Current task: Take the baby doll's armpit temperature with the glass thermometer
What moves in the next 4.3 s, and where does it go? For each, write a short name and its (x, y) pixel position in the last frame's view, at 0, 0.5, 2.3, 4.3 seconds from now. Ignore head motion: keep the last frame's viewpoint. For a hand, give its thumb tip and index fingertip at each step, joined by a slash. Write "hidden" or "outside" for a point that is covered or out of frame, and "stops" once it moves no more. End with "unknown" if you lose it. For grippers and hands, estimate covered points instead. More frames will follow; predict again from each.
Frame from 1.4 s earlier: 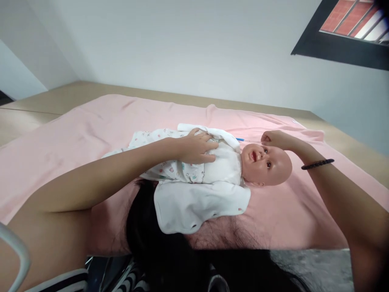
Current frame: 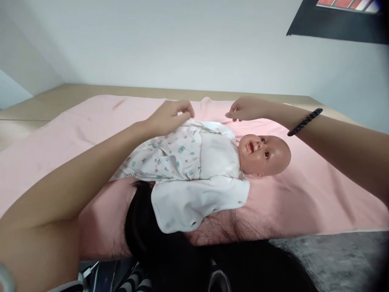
white patterned baby shirt: (201, 191) (200, 188) (198, 176) (197, 167)
left hand: (191, 117)/(193, 121) (190, 125)/(187, 123) (178, 219)/(176, 225) unknown
right hand: (225, 121)/(235, 123) (220, 129)/(230, 125) (252, 204)/(247, 211) (242, 148)/(249, 151)

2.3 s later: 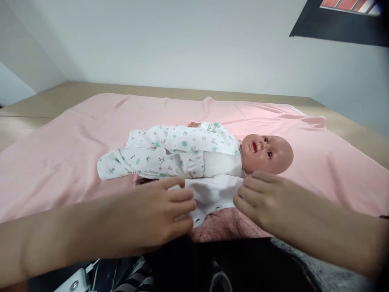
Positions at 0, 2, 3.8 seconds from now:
white patterned baby shirt: (201, 174) (201, 164) (202, 164)
right hand: (255, 202)/(249, 208) (245, 146)/(252, 150) unknown

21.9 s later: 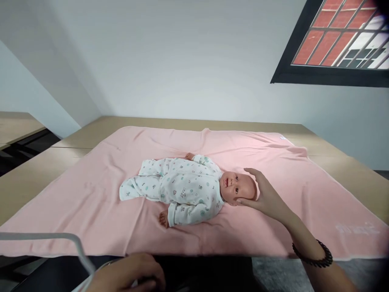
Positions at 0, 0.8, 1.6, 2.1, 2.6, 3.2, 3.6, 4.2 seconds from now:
white patterned baby shirt: (190, 188) (190, 188) (193, 191) (195, 194) stops
left hand: outside/(156, 286) (196, 156)/(195, 158) (208, 174)/(207, 177) (212, 175)/(207, 180) (212, 180)/(209, 181) (212, 183)/(209, 182) stops
right hand: (237, 201)/(245, 171) (243, 188)/(237, 162) (218, 178)/(220, 181) (215, 181)/(222, 181) (218, 179)/(220, 181) (218, 179)/(219, 182) (217, 178)/(217, 182) (218, 177)/(218, 179)

